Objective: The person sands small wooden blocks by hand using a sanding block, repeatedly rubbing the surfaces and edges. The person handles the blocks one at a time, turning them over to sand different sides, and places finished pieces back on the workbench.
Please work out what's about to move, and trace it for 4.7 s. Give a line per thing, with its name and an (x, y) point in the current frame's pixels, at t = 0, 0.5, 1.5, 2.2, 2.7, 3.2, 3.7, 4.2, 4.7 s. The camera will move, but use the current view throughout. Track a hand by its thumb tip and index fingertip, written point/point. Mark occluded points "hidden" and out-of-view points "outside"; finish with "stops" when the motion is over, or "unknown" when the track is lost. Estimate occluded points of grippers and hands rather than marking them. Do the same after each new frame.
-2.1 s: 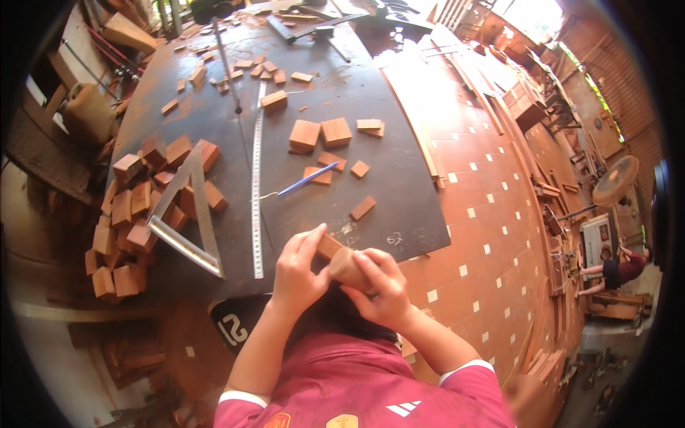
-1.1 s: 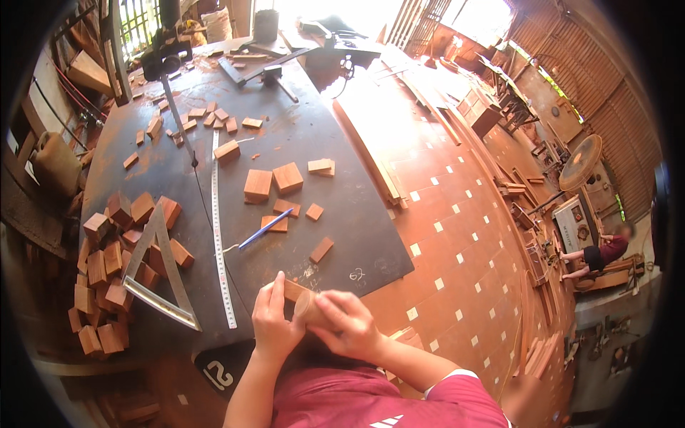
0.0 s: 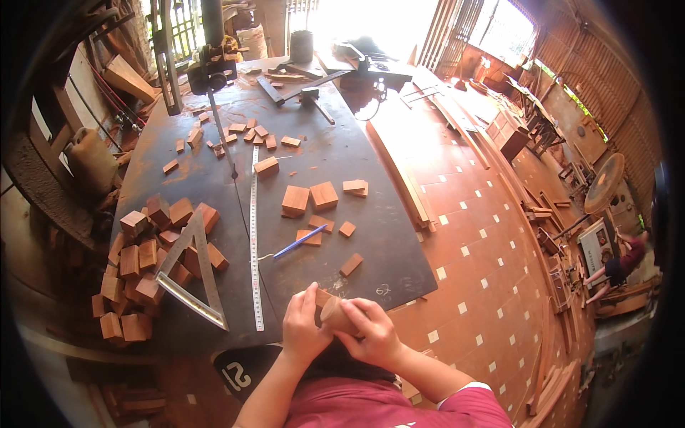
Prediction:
cylindrical sanding block: (339, 317) (346, 303) (350, 310) (341, 309) (348, 316) (348, 316) (345, 313) (347, 314) (341, 313)

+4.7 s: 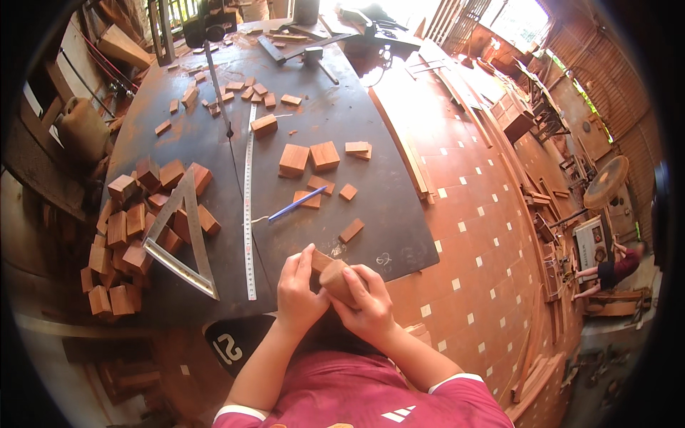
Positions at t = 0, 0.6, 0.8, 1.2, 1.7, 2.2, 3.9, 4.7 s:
small rectangular wooden block: (321, 261) (321, 272) stops
cylindrical sanding block: (339, 282) (372, 280) (366, 274) (351, 262) (355, 266) (359, 270) (350, 276) (352, 272)
left hand: (328, 278)/(312, 244) (338, 277)/(308, 251) (336, 277)/(312, 254) (330, 277)/(318, 262) stops
right hand: (334, 297)/(345, 268) (382, 275)/(371, 262) (370, 271)/(368, 252) (346, 270)/(355, 238) (347, 277)/(357, 241) (351, 277)/(360, 242) (340, 285)/(350, 249) (343, 283)/(355, 246)

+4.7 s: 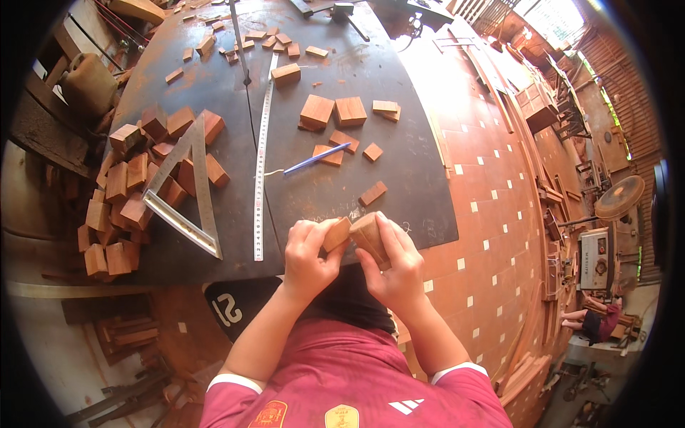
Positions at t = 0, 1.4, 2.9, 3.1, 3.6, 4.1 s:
cylindrical sanding block: (370, 239) (362, 236) (364, 244) (366, 227) (368, 241) (369, 255)
right hand: (359, 249)/(377, 210) (358, 253)/(369, 218) (357, 255)/(374, 220) (357, 240)/(376, 204) (359, 252)/(378, 217) (359, 265)/(379, 227)

